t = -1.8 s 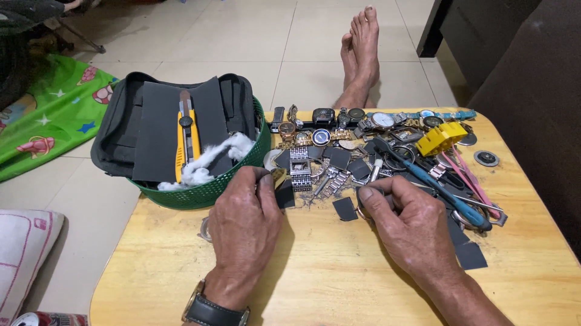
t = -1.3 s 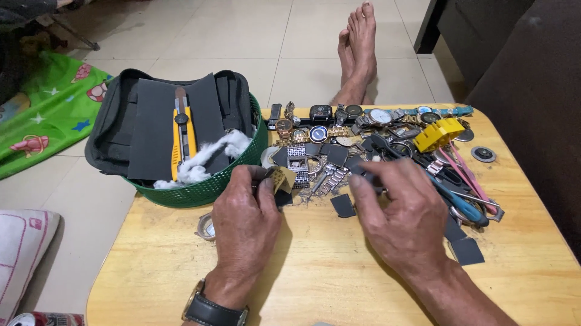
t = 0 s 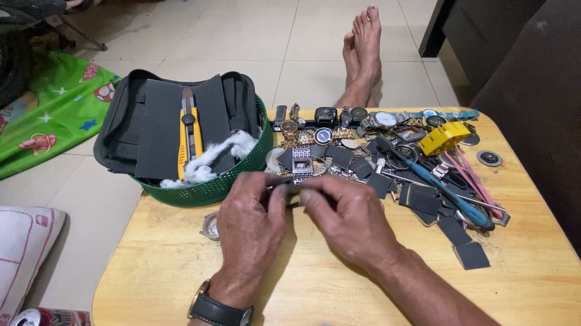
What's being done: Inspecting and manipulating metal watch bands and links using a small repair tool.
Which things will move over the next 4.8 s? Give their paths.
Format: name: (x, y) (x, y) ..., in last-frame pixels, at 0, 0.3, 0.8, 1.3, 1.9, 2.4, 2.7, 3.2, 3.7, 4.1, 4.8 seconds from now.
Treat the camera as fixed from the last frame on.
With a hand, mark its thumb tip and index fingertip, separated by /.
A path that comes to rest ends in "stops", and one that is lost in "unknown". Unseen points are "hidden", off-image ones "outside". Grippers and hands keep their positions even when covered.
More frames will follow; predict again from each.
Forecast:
small dark sandpaper piece: (292, 185) (294, 183) (298, 179) hidden hidden hidden hidden hidden (307, 184) (373, 184) (363, 192)
left hand: (282, 190)/(278, 187) (269, 182)/(262, 168) (294, 188)/(297, 172) (322, 195)/(323, 190) (294, 203)/(282, 196) (282, 205)/(280, 201) (265, 190)/(265, 191) (264, 191)/(264, 176) (303, 197)/(308, 184) (317, 190)/(317, 193) (334, 189)/(326, 187)
right hand: (307, 200)/(298, 195) (296, 203)/(288, 184) (300, 193)/(291, 184) (380, 185)/(376, 160) (372, 189)/(374, 172) (365, 194)/(368, 176) (366, 193)/(370, 177) (316, 195)/(311, 190) (318, 185)/(318, 186) (378, 179)/(374, 158) (364, 191)/(370, 167)

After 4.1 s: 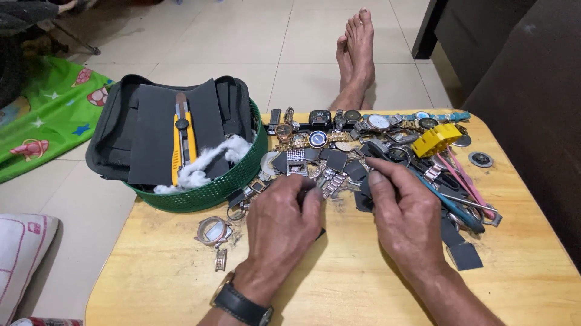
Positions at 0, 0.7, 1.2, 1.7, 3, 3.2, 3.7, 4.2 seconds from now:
silver metal link watch band: (333, 185) (333, 185) (335, 185) (340, 189) (343, 188) (348, 200) stops
small dark sandpaper piece: (368, 186) (358, 194) (361, 185) (358, 185) (354, 186) (354, 179) stops
left hand: (312, 192)/(312, 195) (329, 191)/(321, 189) (337, 196)/(323, 188) (330, 200)/(325, 189) (341, 203)/(347, 194) (347, 209)/(358, 206) (339, 192)/(347, 187) (344, 203)/(331, 165)
right hand: (373, 181)/(368, 160) (359, 193)/(365, 169) (364, 187)/(367, 174) (360, 190)/(358, 180) (353, 194)/(356, 166) (357, 185)/(363, 163) (358, 184)/(367, 168) (354, 188)/(347, 166)

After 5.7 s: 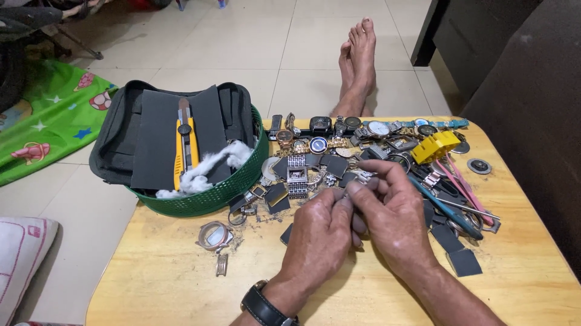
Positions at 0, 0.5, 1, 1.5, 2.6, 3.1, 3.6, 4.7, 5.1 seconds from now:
small dark sandpaper piece: (350, 183) (350, 182) (361, 178) (355, 182) (353, 200) (359, 196) (357, 196) (353, 192) (353, 189)
left hand: (352, 205)/(361, 211) (349, 200)/(356, 213) (353, 207)/(357, 213) (346, 202)/(353, 211) (337, 192)/(342, 198) (342, 197)/(328, 188) (346, 195)/(346, 215) (350, 207)/(362, 186) (352, 208)/(358, 206)
right hand: (353, 194)/(359, 165) (357, 189)/(366, 161) (363, 183)/(369, 164) (358, 188)/(364, 164) (355, 195)/(352, 188) (364, 189)/(365, 171) (362, 189)/(361, 178) (361, 187)/(366, 171) (357, 187)/(366, 165)

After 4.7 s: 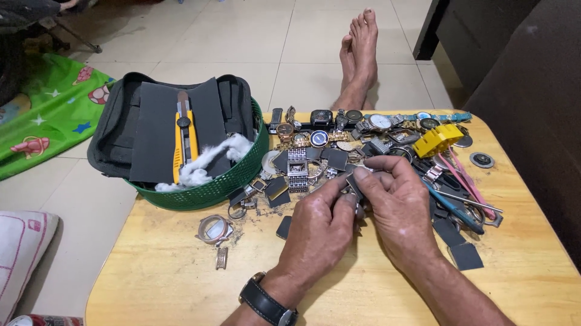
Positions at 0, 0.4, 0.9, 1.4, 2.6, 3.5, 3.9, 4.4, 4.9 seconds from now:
silver metal link watch band: (354, 199) (351, 196) (347, 198) (350, 194) (355, 198) (352, 195) (351, 198) (343, 193) (347, 198)
small dark sandpaper piece: (354, 185) (354, 181) (341, 188) (351, 176) (352, 181) (352, 179) (355, 177) (345, 182) (344, 182)
left hand: (350, 199)/(362, 178) (352, 201)/(359, 198) (346, 200)/(355, 193) (352, 205)/(363, 200) (353, 205)/(356, 206) (348, 204)/(358, 200) (347, 196)/(358, 200) (352, 202)/(359, 193) (354, 204)/(360, 200)
right hand: (362, 179)/(367, 163) (358, 179)/(367, 157) (344, 186)/(354, 154) (354, 175)/(360, 159) (358, 175)/(369, 157) (355, 177)/(362, 158) (361, 172)/(368, 162) (349, 185)/(360, 156) (349, 184)/(361, 155)

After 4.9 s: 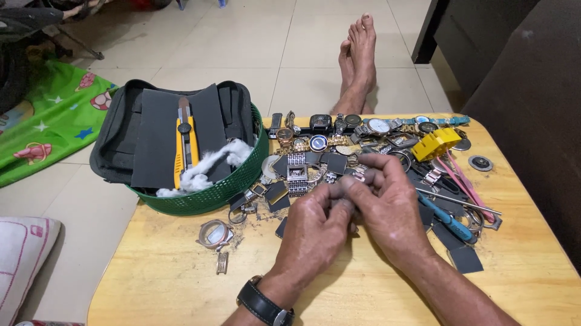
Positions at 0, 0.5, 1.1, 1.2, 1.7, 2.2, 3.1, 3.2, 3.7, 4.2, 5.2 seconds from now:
small dark sandpaper piece: (343, 186) (348, 184) (339, 187) (337, 191) (343, 185) (346, 182) (341, 189) (340, 188) (348, 182) (353, 175) (343, 183)
left hand: (353, 207)/(359, 203) (351, 214)/(359, 189) (347, 205)/(318, 158) (345, 206)/(320, 157) (347, 209)/(320, 160) (346, 204)/(319, 158) (344, 204)/(317, 156) (343, 205)/(319, 157) (347, 204)/(320, 157) (347, 203)/(353, 200) (345, 203)/(347, 190)
right hand: (348, 187)/(360, 158) (353, 185)/(363, 156) (347, 187)/(353, 160) (342, 194)/(346, 161) (349, 183)/(352, 158) (353, 184)/(355, 158) (348, 186)/(345, 168) (347, 186)/(347, 164) (353, 181)/(352, 165) (357, 176)/(363, 156) (347, 187)/(350, 163)

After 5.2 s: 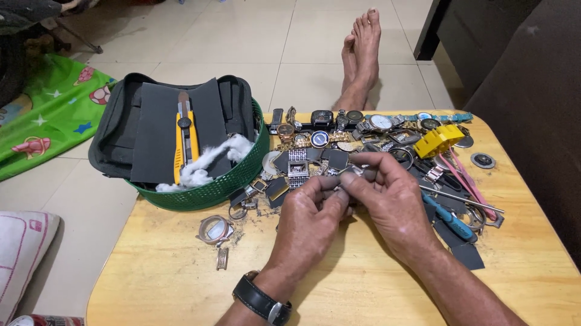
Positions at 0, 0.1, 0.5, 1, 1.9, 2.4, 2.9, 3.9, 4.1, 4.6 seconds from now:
small dark sandpaper piece: (344, 180) (338, 182) (354, 166) (348, 184) (345, 181) (346, 180) (344, 183) (348, 185) (347, 179) (345, 183)
left hand: (346, 200)/(348, 187) (344, 202)/(346, 188) (347, 199)/(345, 188) (338, 189)/(346, 196) (333, 190)/(341, 187) (343, 191)/(346, 197) (335, 189)/(334, 164) (332, 188)/(339, 183) (339, 193)/(351, 183) (341, 196)/(350, 177)
right hand: (348, 184)/(351, 159) (344, 186)/(352, 157) (357, 175)/(359, 161) (357, 177)/(355, 179) (349, 187)/(347, 171) (350, 183)/(346, 176) (350, 187)/(346, 170) (355, 184)/(356, 164) (353, 181)/(354, 172) (348, 188)/(355, 161)

